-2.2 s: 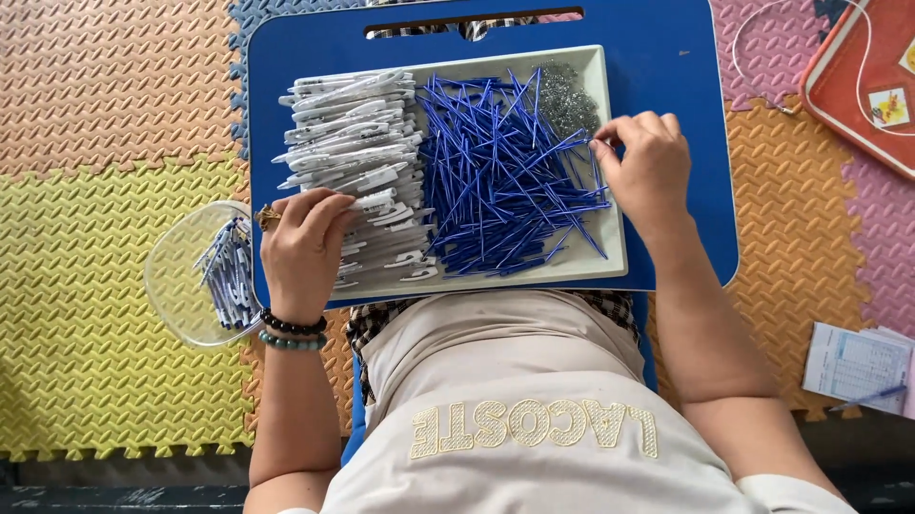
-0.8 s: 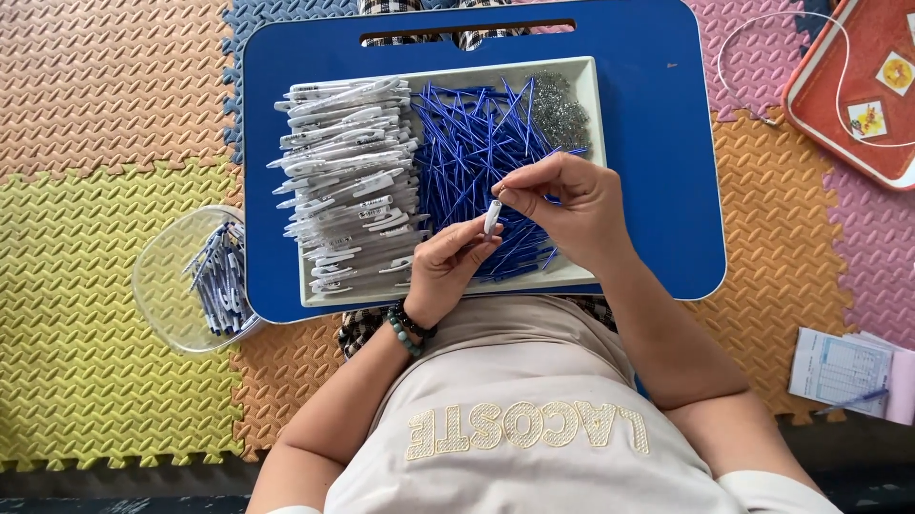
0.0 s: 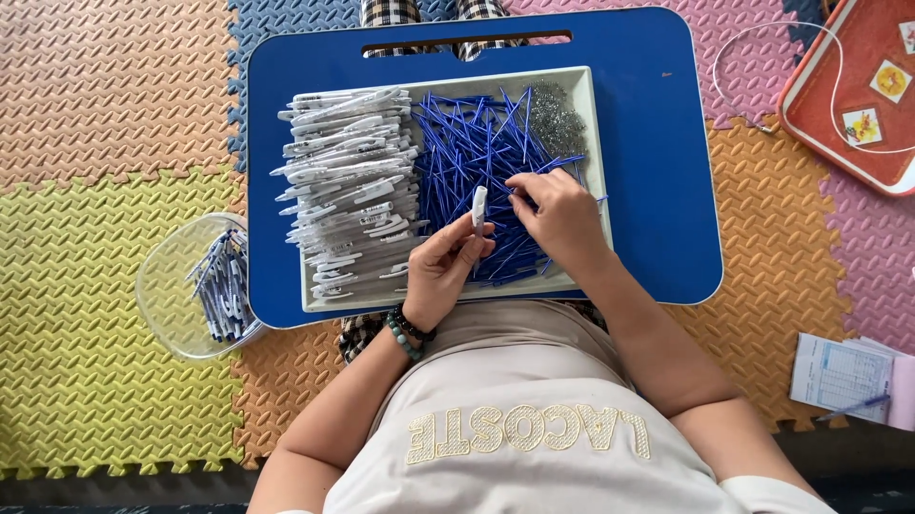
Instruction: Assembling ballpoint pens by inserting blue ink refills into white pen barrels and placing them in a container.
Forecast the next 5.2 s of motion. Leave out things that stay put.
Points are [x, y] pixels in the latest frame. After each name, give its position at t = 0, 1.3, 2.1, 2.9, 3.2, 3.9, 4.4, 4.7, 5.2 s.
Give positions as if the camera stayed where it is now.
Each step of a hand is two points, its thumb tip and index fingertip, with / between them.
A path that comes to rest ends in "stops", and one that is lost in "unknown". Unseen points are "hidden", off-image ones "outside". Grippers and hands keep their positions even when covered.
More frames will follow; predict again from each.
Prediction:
white pen barrel: [479, 210] [493, 224] [486, 222] [490, 222] [492, 223] [496, 224] stops
blue pen clicker: hidden hidden hidden [591, 182] [580, 191] [557, 206] [530, 238] [524, 231] [525, 197]
left hand: [478, 244]/[475, 210] [488, 253]/[488, 221] [484, 250]/[485, 221] [487, 250]/[488, 223] [488, 250]/[491, 224] stops
right hand: [515, 196]/[511, 186] [512, 181]/[514, 163] [560, 213]/[561, 213] [594, 193]/[578, 165] [575, 203]/[569, 178] [563, 215]/[553, 192] [537, 243]/[535, 232] [531, 237]/[537, 226] [539, 177]/[555, 170]

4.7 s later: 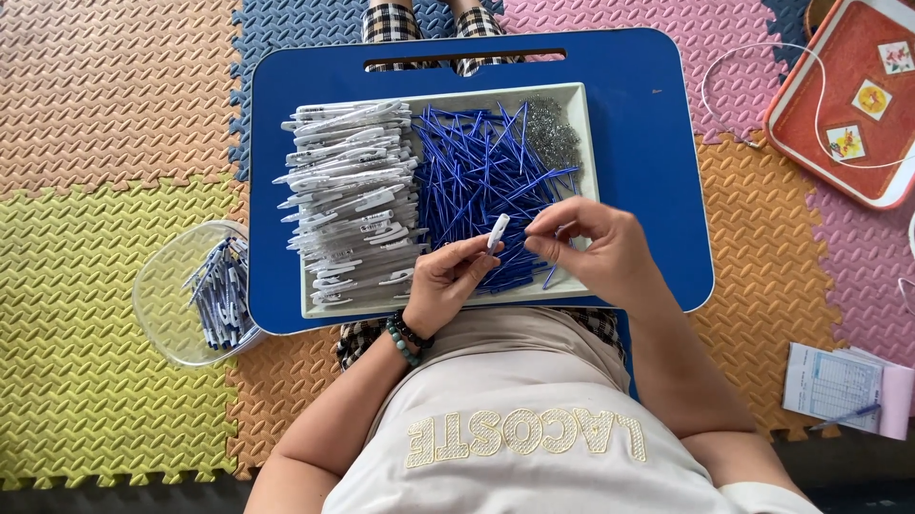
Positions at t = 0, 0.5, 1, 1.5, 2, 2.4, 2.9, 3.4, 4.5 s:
white pen barrel: [496, 234] [497, 236] [492, 229] [490, 226] [489, 224] [488, 225] [490, 225] [482, 219] [494, 236]
blue pen clicker: [520, 237] [521, 203] [509, 197] [505, 196] [500, 199] [500, 201] [496, 196] [492, 191] [508, 215]
left hand: [489, 259]/[491, 234] [487, 262]/[490, 236] [483, 259]/[486, 234] [479, 256]/[483, 233] [477, 255]/[482, 232] [477, 255]/[482, 234] [479, 256]/[483, 236] [474, 247]/[479, 226] [481, 259]/[493, 233]
right hand: [527, 243]/[533, 232] [534, 184]/[550, 178] [515, 176]/[525, 171] [508, 177]/[516, 176] [506, 188]/[505, 188] [504, 191]/[502, 196] [503, 193]/[504, 202] [504, 190]/[498, 186] [516, 215]/[505, 184]

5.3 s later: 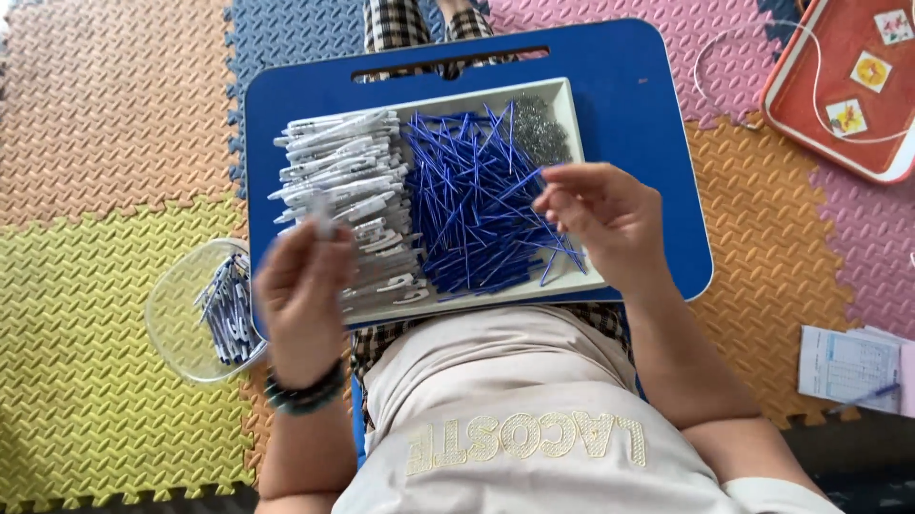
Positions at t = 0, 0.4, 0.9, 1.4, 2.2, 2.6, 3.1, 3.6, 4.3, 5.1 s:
white pen barrel: [322, 217] [156, 294] hidden hidden hidden hidden hidden hidden hidden hidden
white pen barrel: hidden hidden hidden hidden hidden hidden [351, 217] [460, 222] [472, 221] [477, 222]
left hand: [332, 245]/[324, 216] [165, 310]/[137, 294] [186, 290]/[161, 274] [344, 239]/[343, 223] [310, 230]/[312, 207] [362, 243]/[345, 205] [378, 227]/[352, 212] [458, 245]/[456, 208] [465, 249]/[463, 215] [467, 250]/[468, 218]
right hand: [552, 196]/[546, 173] [581, 209]/[580, 193] [574, 191]/[578, 159] [552, 153]/[547, 141] [548, 153]/[546, 152] [547, 159]/[542, 148] [541, 161]/[534, 149] [538, 161]/[528, 133] [476, 190]/[478, 171] [487, 202]/[485, 195]

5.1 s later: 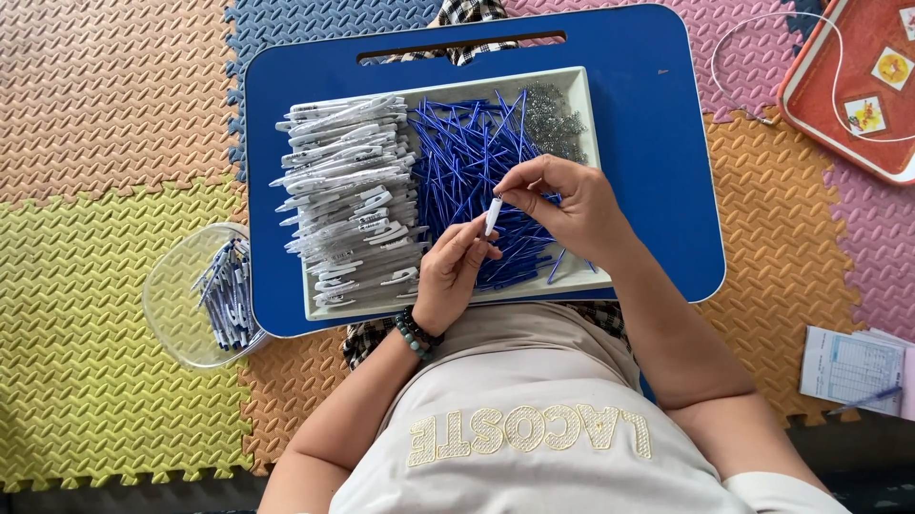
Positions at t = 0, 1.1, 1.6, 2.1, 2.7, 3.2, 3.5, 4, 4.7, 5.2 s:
white pen barrel: [492, 217] [489, 208] [490, 209] [492, 214] [476, 216] [466, 214] [485, 220] [486, 221] [472, 218] [484, 217]
blue ink refill: hidden hidden hidden hidden hidden hidden [551, 114] [509, 140] hidden hidden
right hand: [505, 196]/[504, 190] [502, 174]/[496, 176] [502, 178]/[499, 181] [507, 183]/[500, 184] [506, 178]/[502, 173] [520, 141]/[522, 135] [541, 129]/[600, 62] [504, 159]/[527, 111] [534, 221]/[534, 221] [550, 185]/[551, 178]

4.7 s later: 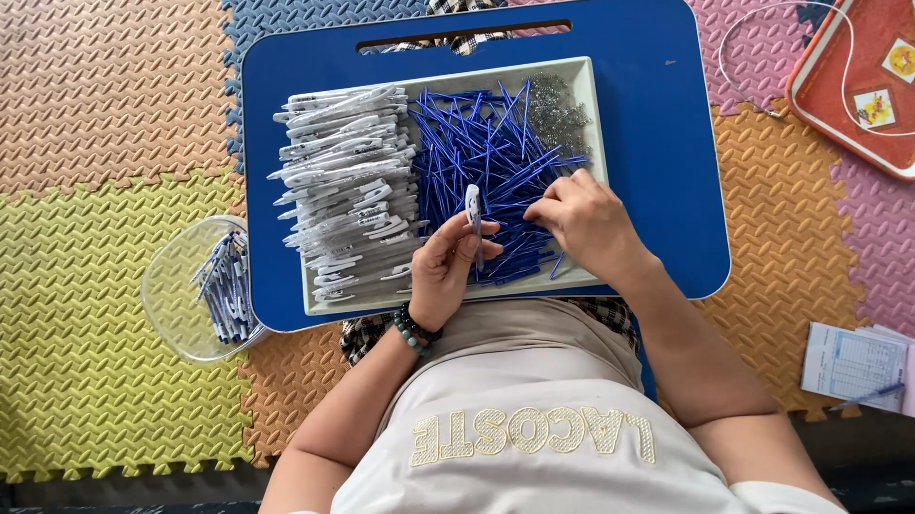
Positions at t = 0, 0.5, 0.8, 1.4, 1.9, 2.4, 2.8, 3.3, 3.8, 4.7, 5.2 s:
white pen barrel: [473, 213] [485, 212] [491, 213] [503, 219] [494, 212] [490, 208] stops
blue pen clicker: hidden [535, 174] [522, 183] [531, 186] [508, 181] [501, 174] [497, 174] [499, 180] hidden hidden [499, 170]
left hand: [469, 238]/[473, 208] [480, 242]/[481, 213] [483, 243]/[486, 212] [488, 244]/[496, 216] [482, 242]/[488, 214] [478, 240]/[485, 212] [477, 239]/[482, 212] [480, 240]/[485, 215] [481, 242]/[486, 217] [479, 239]/[482, 211] [477, 237]/[486, 201]
right hand: [535, 216]/[535, 216] [553, 180]/[553, 172] [548, 178]/[543, 178] [549, 179]/[544, 169] [510, 160]/[510, 146] [508, 160]/[508, 144] [506, 160]/[501, 156] [504, 174]/[498, 172] [500, 178]/[505, 182] [500, 163]/[508, 177] [510, 168]/[502, 168]

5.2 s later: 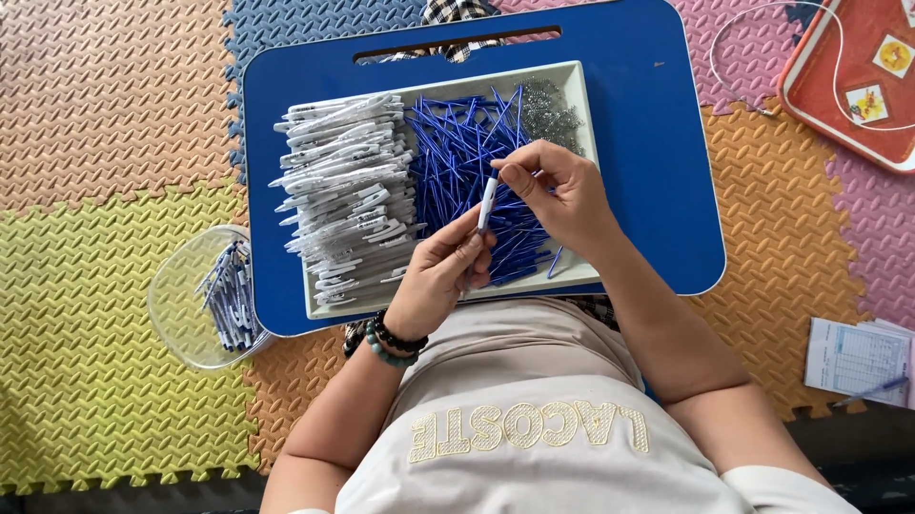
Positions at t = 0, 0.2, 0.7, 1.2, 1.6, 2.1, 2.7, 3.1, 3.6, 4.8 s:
white pen barrel: [486, 204] [493, 202] [477, 208] [488, 217] [477, 211] [168, 223] hidden hidden hidden hidden
blue pen clicker: [495, 173] hidden hidden hidden hidden [158, 204] hidden hidden hidden hidden
left hand: [475, 239]/[483, 204] [479, 232]/[495, 196] [464, 229]/[492, 203] [475, 233]/[501, 210] [464, 231]/[492, 206] [195, 248]/[173, 227] [233, 223]/[225, 209] [358, 232]/[361, 230] [365, 239]/[370, 236] [453, 276]/[447, 263]
right hand: [505, 170]/[497, 171] [512, 165]/[511, 176] [548, 155]/[532, 147] [504, 191]/[500, 197] [554, 161]/[533, 152] [594, 142]/[596, 139] [577, 151]/[585, 151] [575, 148]/[582, 152] [570, 141]/[562, 136] [527, 176]/[528, 167]

